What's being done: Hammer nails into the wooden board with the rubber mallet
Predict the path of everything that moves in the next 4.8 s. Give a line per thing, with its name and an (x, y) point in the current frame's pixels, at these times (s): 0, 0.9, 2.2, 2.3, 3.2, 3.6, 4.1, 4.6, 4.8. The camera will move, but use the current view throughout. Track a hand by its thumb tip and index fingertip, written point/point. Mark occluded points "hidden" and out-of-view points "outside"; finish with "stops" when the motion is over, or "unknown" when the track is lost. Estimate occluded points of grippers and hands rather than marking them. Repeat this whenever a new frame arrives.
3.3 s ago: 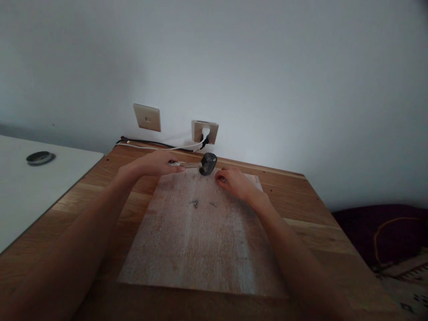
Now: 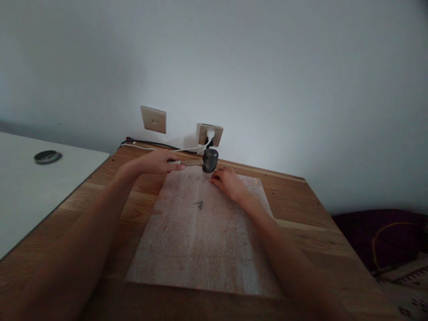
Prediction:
rubber mallet with black head: (197, 162) hidden (187, 161) (188, 161) (190, 164) (185, 166) (182, 158) (182, 159) (183, 161)
right hand: (209, 180)/(211, 181) (203, 204)/(195, 208) (205, 178)/(204, 175) (203, 178)/(204, 173) (202, 202)/(196, 206) (198, 205)/(193, 210) (205, 177)/(199, 176) (200, 177)/(196, 179) (197, 177)/(199, 179)

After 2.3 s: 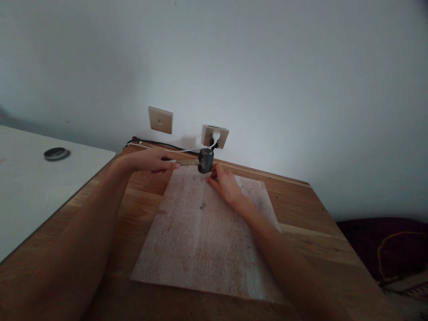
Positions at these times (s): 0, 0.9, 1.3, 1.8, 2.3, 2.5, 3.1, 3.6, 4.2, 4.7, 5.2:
rubber mallet with black head: (193, 161) (196, 165) (190, 167) (188, 159) (187, 160) (189, 162) (193, 168) (184, 164) (179, 160) (185, 168) (194, 168)
left hand: (182, 169)/(169, 172) (183, 171)/(172, 173) (177, 175)/(169, 175) (174, 167)/(164, 169) (171, 168)/(162, 169) (173, 170)/(164, 171) (178, 176)/(170, 174) (168, 172)/(164, 172) (164, 169)/(158, 170) (166, 176)/(164, 174) (178, 173)/(170, 175)
right hand: (207, 179)/(208, 174) (206, 203)/(200, 207) (202, 206)/(197, 210) (209, 178)/(203, 177) (204, 178)/(200, 180) (201, 178)/(202, 180) (207, 189)/(209, 180) (200, 190)/(192, 191) (196, 177)/(194, 180) (203, 181)/(207, 164) (222, 179)/(227, 165)

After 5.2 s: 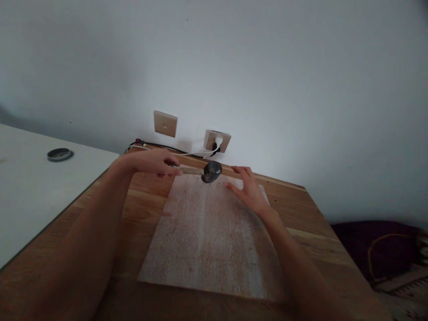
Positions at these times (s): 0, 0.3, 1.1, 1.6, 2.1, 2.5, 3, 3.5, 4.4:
rubber mallet with black head: (198, 171) (235, 197) (232, 221) (232, 221) (232, 221) (232, 221) (232, 221) (243, 235) (243, 237)
thin square wooden board: (213, 228) (213, 228) (213, 228) (251, 239) (315, 254) (283, 242) (213, 225) (207, 224) (207, 224)
left hand: (182, 176)/(174, 178) (218, 196)/(213, 193) (207, 218)/(202, 207) (216, 235)/(211, 223) (281, 287)/(277, 255) (250, 273)/(246, 246) (171, 228)/(173, 214) (209, 259)/(210, 255) (185, 178)/(187, 180)
right hand: (225, 182)/(229, 168) (265, 185)/(268, 178) (265, 268)/(265, 245) (300, 273)/(296, 260) unknown

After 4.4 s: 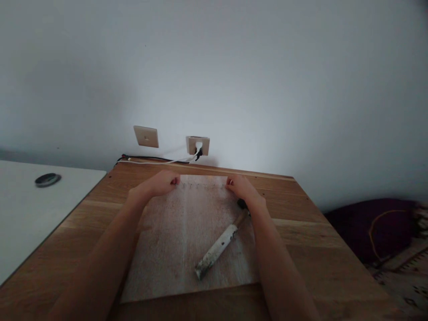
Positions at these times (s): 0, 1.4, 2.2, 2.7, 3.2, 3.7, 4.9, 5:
thin square wooden board: (197, 227) (197, 227) (197, 227) (197, 227) (197, 227) (197, 227) (156, 219) (149, 219)
bunch of small metal nails: hidden hidden hidden hidden (196, 185) hidden (216, 227) (216, 227)
left hand: (172, 186)/(174, 188) (187, 177)/(185, 180) (189, 186)/(191, 187) (190, 176)/(187, 179) (203, 177)/(201, 181) (206, 216)/(214, 219) (97, 267)/(115, 256) (81, 271)/(103, 256)
right hand: (224, 185)/(224, 180) (203, 182)/(199, 183) (202, 185)/(193, 188) (200, 182)/(192, 184) (196, 175)/(191, 174) (217, 158)/(210, 158) (211, 280)/(212, 250) (202, 279)/(203, 249)

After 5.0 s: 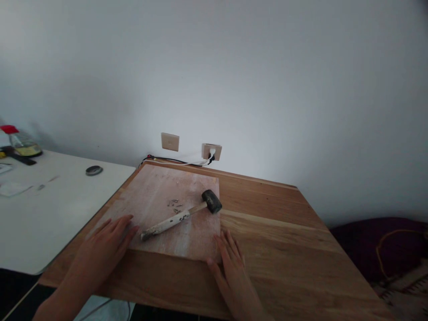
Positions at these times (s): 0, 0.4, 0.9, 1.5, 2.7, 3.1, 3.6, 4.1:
rubber mallet with black head: (187, 214) (187, 214) (187, 214) (289, 252) (289, 232) (289, 226) (281, 204) (282, 209)
thin square wooden board: (169, 208) (168, 207) (211, 224) (218, 227) stops
left hand: (121, 238)/(134, 232) (107, 241)/(125, 234) (157, 257)/(164, 248) (207, 214)/(210, 212) (245, 198)/(249, 201) (247, 199)/(251, 197) (248, 201)/(253, 191) (214, 202)/(214, 200)
right hand: (211, 259)/(212, 237) (207, 257)/(208, 236) (260, 253)/(259, 240) (271, 244)/(269, 235) (270, 247)/(268, 232) (270, 237)/(265, 230) (269, 215)/(262, 210) (266, 218)/(262, 210)

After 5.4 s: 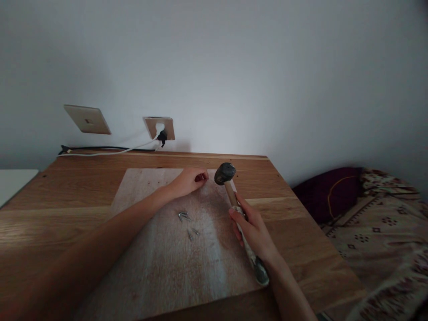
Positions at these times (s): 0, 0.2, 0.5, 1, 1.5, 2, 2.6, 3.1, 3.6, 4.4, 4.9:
rubber mallet with black head: (237, 210) (237, 209) (236, 207) (227, 208) (229, 204) (229, 203) (217, 205) (217, 208) (220, 204) (218, 205) (214, 202)
left hand: (201, 182)/(206, 183) (200, 181)/(204, 182) (203, 182)/(206, 182) (199, 183)/(203, 173) (181, 211)/(182, 213) (193, 179)/(195, 178) (194, 183)/(196, 172) (177, 213)/(181, 213) (184, 180)/(186, 179) (183, 181)/(183, 183) (183, 182)/(189, 175)
right hand: (227, 208)/(228, 193) (227, 208)/(228, 192) (226, 205)/(225, 189) (218, 207)/(217, 190) (221, 203)/(221, 188) (221, 203)/(222, 188) (208, 205)/(206, 188) (207, 209)/(208, 189) (211, 204)/(211, 187) (209, 206)/(210, 188) (205, 203)/(205, 183)

